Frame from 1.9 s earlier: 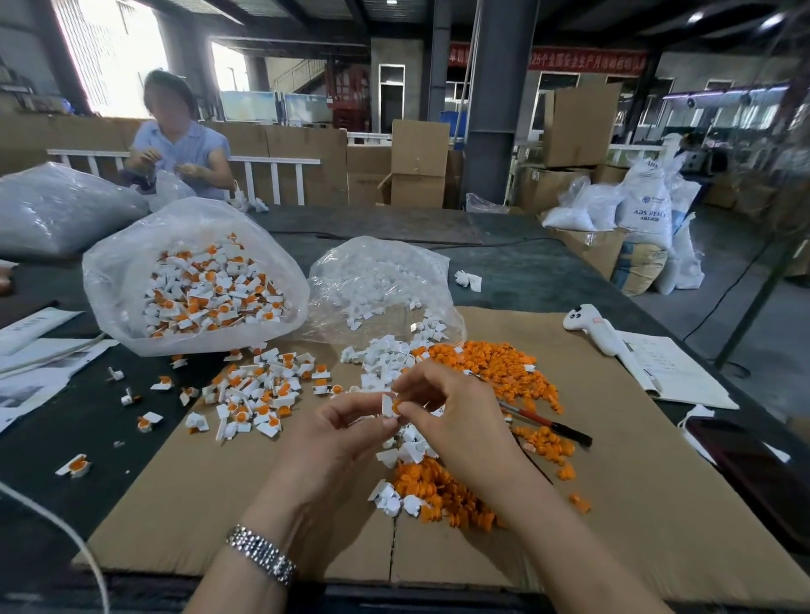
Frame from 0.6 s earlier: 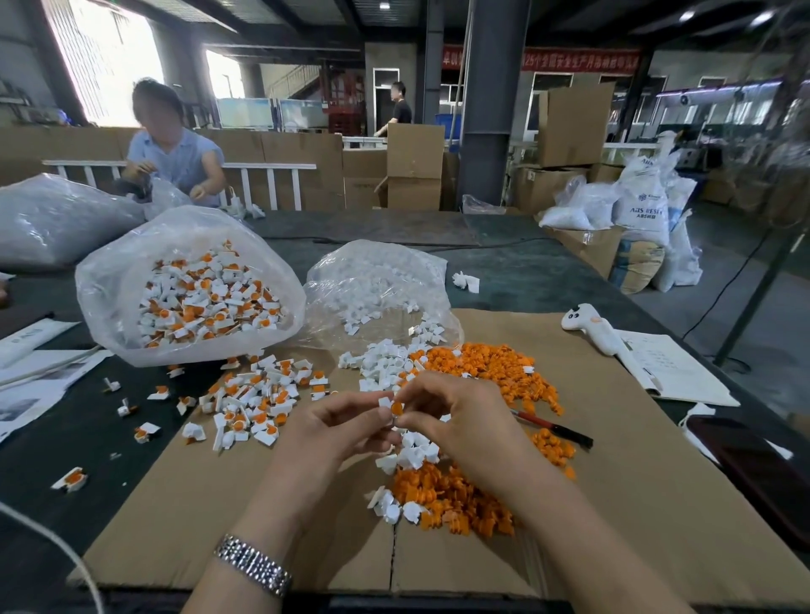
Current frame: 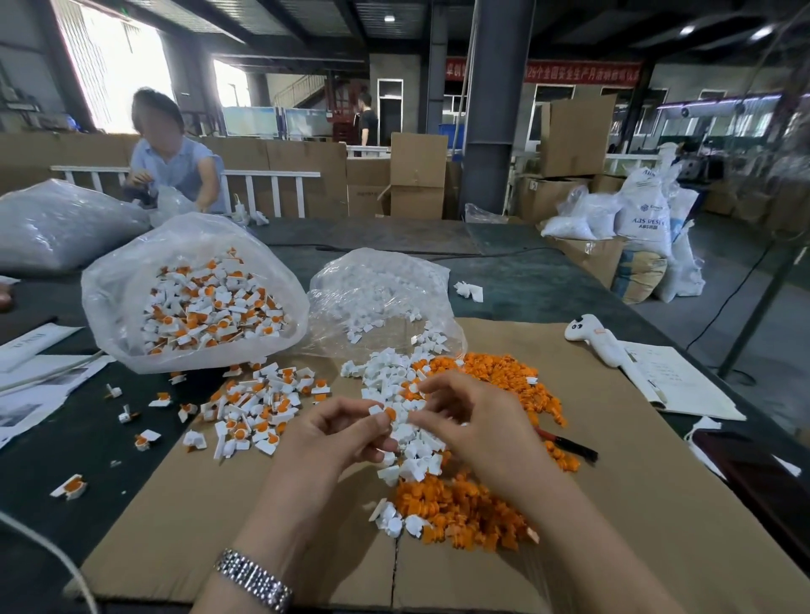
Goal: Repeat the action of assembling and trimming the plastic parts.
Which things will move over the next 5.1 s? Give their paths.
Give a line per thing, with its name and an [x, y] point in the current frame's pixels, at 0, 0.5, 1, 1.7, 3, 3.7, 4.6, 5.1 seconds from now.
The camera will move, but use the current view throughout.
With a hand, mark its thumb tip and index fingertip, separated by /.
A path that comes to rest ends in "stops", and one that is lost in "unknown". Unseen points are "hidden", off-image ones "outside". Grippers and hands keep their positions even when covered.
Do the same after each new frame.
cutting pliers with red and black handles: [542, 434] [495, 421] [433, 421] [412, 434] [403, 438] [483, 416] [526, 435] [526, 435]
small white plastic clip: [377, 410] [371, 411] [376, 392] [372, 410] [369, 415] [321, 424] hidden hidden
small orange plastic insert: [390, 414] [382, 413] [388, 394] [380, 414] [378, 417] [331, 426] hidden hidden
left hand: [388, 419]/[384, 410] [377, 424]/[377, 417] [387, 405]/[385, 399] [383, 418]/[380, 415] [376, 419]/[377, 419] [320, 425]/[321, 415] [396, 474]/[405, 454] [382, 452]/[387, 446]
right hand: [409, 415]/[415, 391] [488, 438]/[507, 423] [416, 434]/[435, 459] [383, 435]/[421, 469] [379, 436]/[426, 471] [468, 418]/[506, 406] [450, 441]/[448, 443] [452, 424]/[444, 419]

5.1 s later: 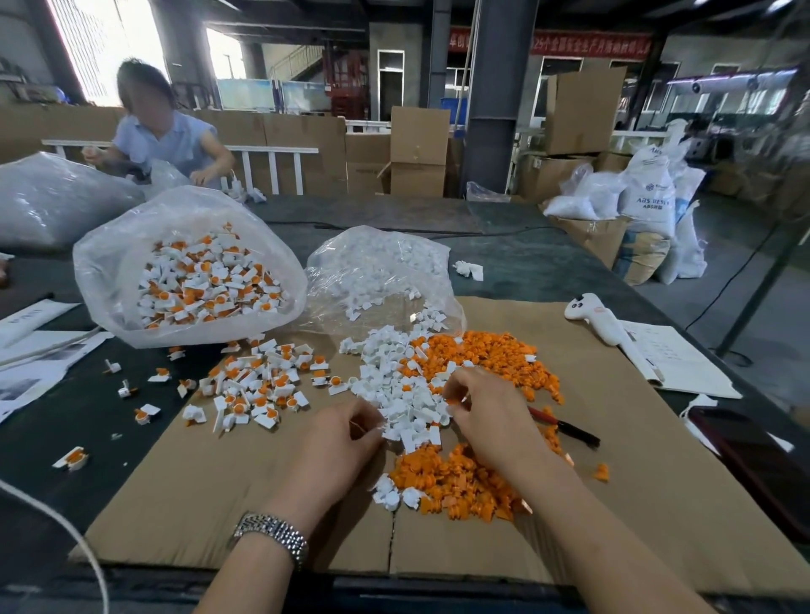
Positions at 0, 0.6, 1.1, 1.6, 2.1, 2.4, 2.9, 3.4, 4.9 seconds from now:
cutting pliers with red and black handles: [537, 414] [537, 414] [537, 414] [537, 414] [537, 414] [537, 414] [537, 414] [537, 414] [419, 380]
small white plastic clip: [381, 428] [386, 397] [383, 391] [376, 388] [384, 397] [383, 392] [383, 387] [375, 391] [366, 358]
small orange plastic insert: hidden [396, 393] [392, 397] [388, 390] [394, 400] [393, 395] [392, 390] [384, 393] [376, 362]
left hand: [380, 426]/[385, 420] [384, 408]/[386, 395] [384, 408]/[385, 395] [388, 408]/[377, 382] [395, 411]/[378, 392] [384, 406]/[383, 393] [380, 392]/[379, 386] [376, 394]/[378, 392] [372, 365]/[373, 369]
right hand: [450, 400]/[443, 394] [398, 384]/[401, 377] [396, 389]/[398, 386] [394, 395]/[384, 375] [395, 409]/[388, 392] [393, 404]/[390, 388] [389, 397]/[387, 380] [383, 400]/[384, 391] [398, 393]/[419, 415]

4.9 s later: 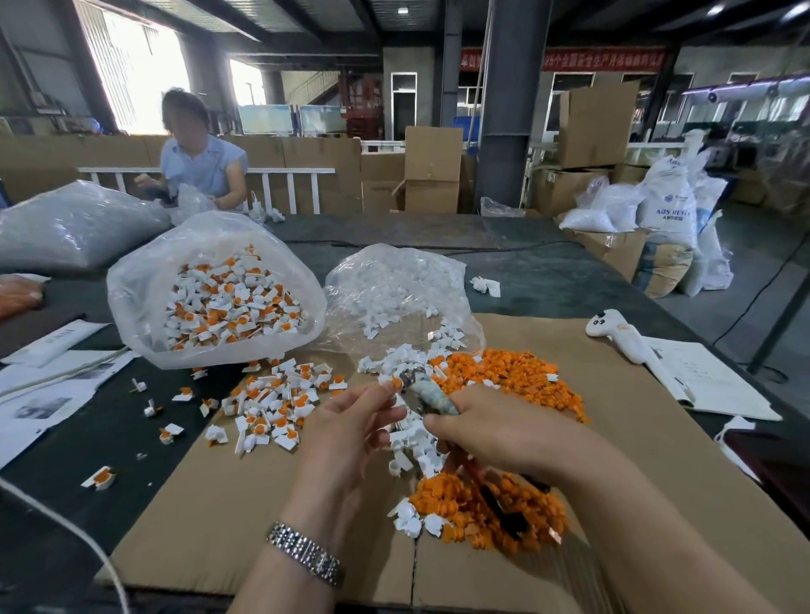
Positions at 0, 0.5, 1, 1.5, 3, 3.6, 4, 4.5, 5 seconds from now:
cutting pliers with red and black handles: [442, 405] [434, 416] [432, 416] [506, 416] [556, 433] stops
small white plastic clip: [386, 380] [384, 389] [382, 387] [383, 404] hidden hidden hidden hidden hidden
small orange plastic insert: [396, 384] [391, 392] [392, 396] [392, 400] hidden hidden hidden hidden hidden
small white plastic clip: hidden hidden hidden hidden hidden hidden [391, 440] [408, 431] [408, 436]
left hand: [392, 387]/[393, 391] [387, 394]/[388, 397] [380, 388]/[384, 396] [379, 403]/[379, 403] [297, 407]/[299, 388] [421, 458]/[413, 452] [390, 440]/[398, 430] [415, 452]/[422, 424] [405, 442]/[417, 429]
right hand: [419, 417]/[441, 439] [408, 422]/[434, 453] [405, 408]/[420, 452] [488, 421]/[525, 407] [490, 416]/[485, 415] [472, 416]/[476, 419] [452, 409]/[449, 405] [417, 424]/[414, 414] [412, 429]/[412, 424]

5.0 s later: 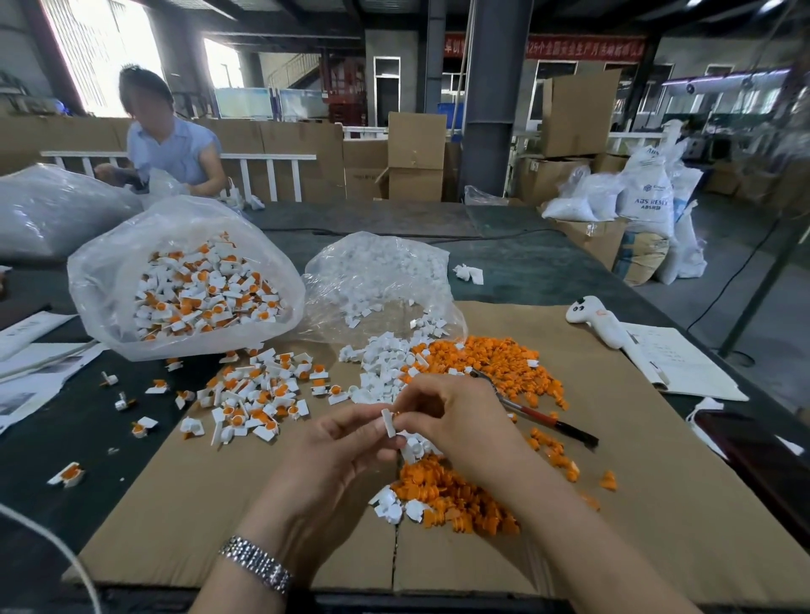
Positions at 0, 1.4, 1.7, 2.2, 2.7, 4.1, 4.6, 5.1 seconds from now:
cutting pliers with red and black handles: [521, 409] [521, 409] [521, 409] [521, 409] [521, 409] [393, 436] [400, 440] [491, 407]
small white plastic clip: [389, 423] [378, 418] [375, 422] [374, 405] [370, 404] [358, 387] [351, 398] hidden
small orange plastic insert: [396, 417] [390, 418] [388, 417] [386, 410] [381, 406] [368, 386] [354, 388] hidden
left hand: [385, 429]/[397, 416] [376, 430]/[382, 415] [374, 430]/[379, 412] [378, 417]/[378, 404] [378, 417]/[375, 409] [362, 395]/[361, 396] [341, 392]/[346, 395] [364, 451]/[367, 440]
right hand: [392, 416]/[392, 411] [392, 425]/[384, 409] [389, 426]/[382, 407] [388, 415]/[380, 394] [431, 398]/[434, 368] [383, 421]/[416, 467] [389, 423]/[424, 465] [473, 404]/[519, 391]

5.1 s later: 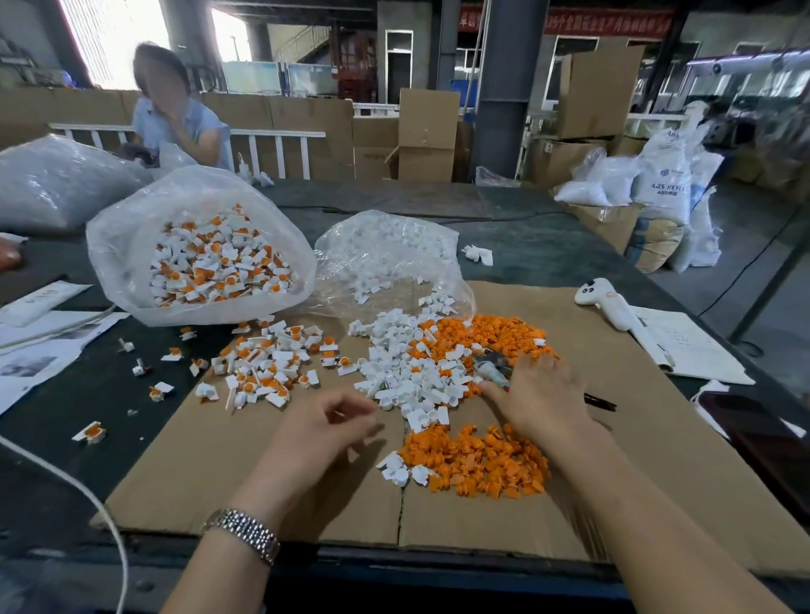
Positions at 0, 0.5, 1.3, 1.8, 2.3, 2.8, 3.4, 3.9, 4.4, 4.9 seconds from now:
cutting pliers with red and black handles: [500, 375] [543, 388] [543, 388] [543, 388] [543, 388] [543, 388] [543, 388] [543, 388] [543, 388] [502, 378]
small white plastic clip: hidden hidden [395, 413] [393, 390] [396, 387] [390, 382] [392, 389] [393, 379] [398, 374] [376, 364]
small orange plastic insert: hidden hidden hidden [425, 376] [407, 387] [402, 381] [404, 390] [402, 378] [394, 378] [386, 365]
left hand: [373, 419]/[376, 409] [374, 444]/[389, 429] [399, 408]/[404, 398] [397, 398]/[404, 383] [399, 404]/[404, 381] [396, 396]/[400, 373] [389, 406]/[401, 382] [393, 372]/[394, 374] [389, 381]/[387, 380] [379, 370]/[382, 374]
right hand: [480, 378]/[526, 368] [477, 417]/[461, 409] [464, 396]/[460, 389] [433, 372]/[428, 364] [416, 378]/[408, 376] [407, 390]/[393, 372] [404, 397]/[400, 379] [401, 383]/[399, 365] [397, 388]/[394, 360] [497, 395]/[520, 385]

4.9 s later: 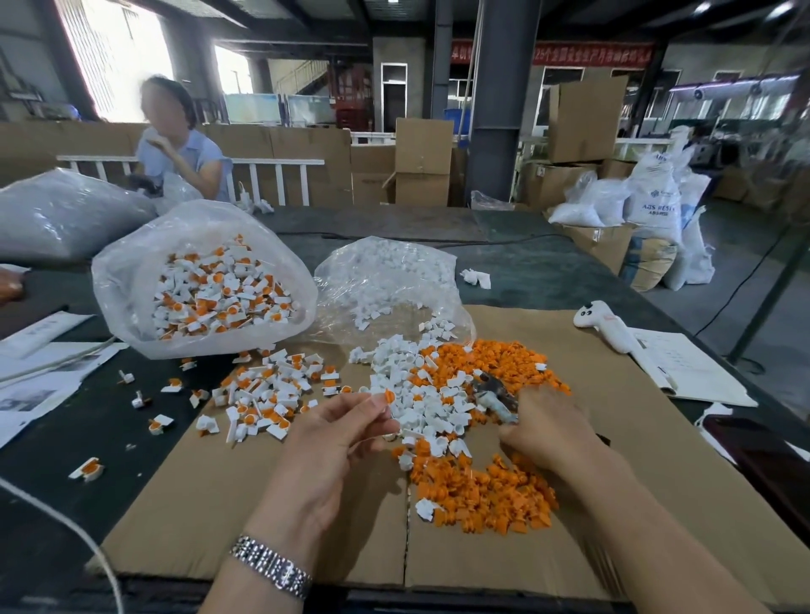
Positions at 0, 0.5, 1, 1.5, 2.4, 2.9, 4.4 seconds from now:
cutting pliers with red and black handles: [505, 406] [420, 401] [404, 412] [408, 420] [536, 416] stops
small white plastic clip: [378, 395] [362, 368] [358, 378] [361, 390] hidden hidden hidden
small orange plastic insert: [389, 396] [372, 369] [368, 380] [371, 388] hidden hidden hidden
small white plastic clip: hidden hidden hidden hidden hidden [406, 441] [381, 423]
left hand: [382, 402]/[385, 405] [372, 372]/[373, 379] [364, 384]/[366, 390] [362, 392]/[366, 400] [396, 453]/[405, 443] [403, 443]/[400, 442] [376, 434]/[379, 419]
right hand: [500, 423]/[523, 412] [410, 422]/[424, 433] [382, 414]/[403, 451] [378, 412]/[405, 464] [463, 414]/[472, 400] [410, 494]/[424, 482] [426, 412]/[419, 410]

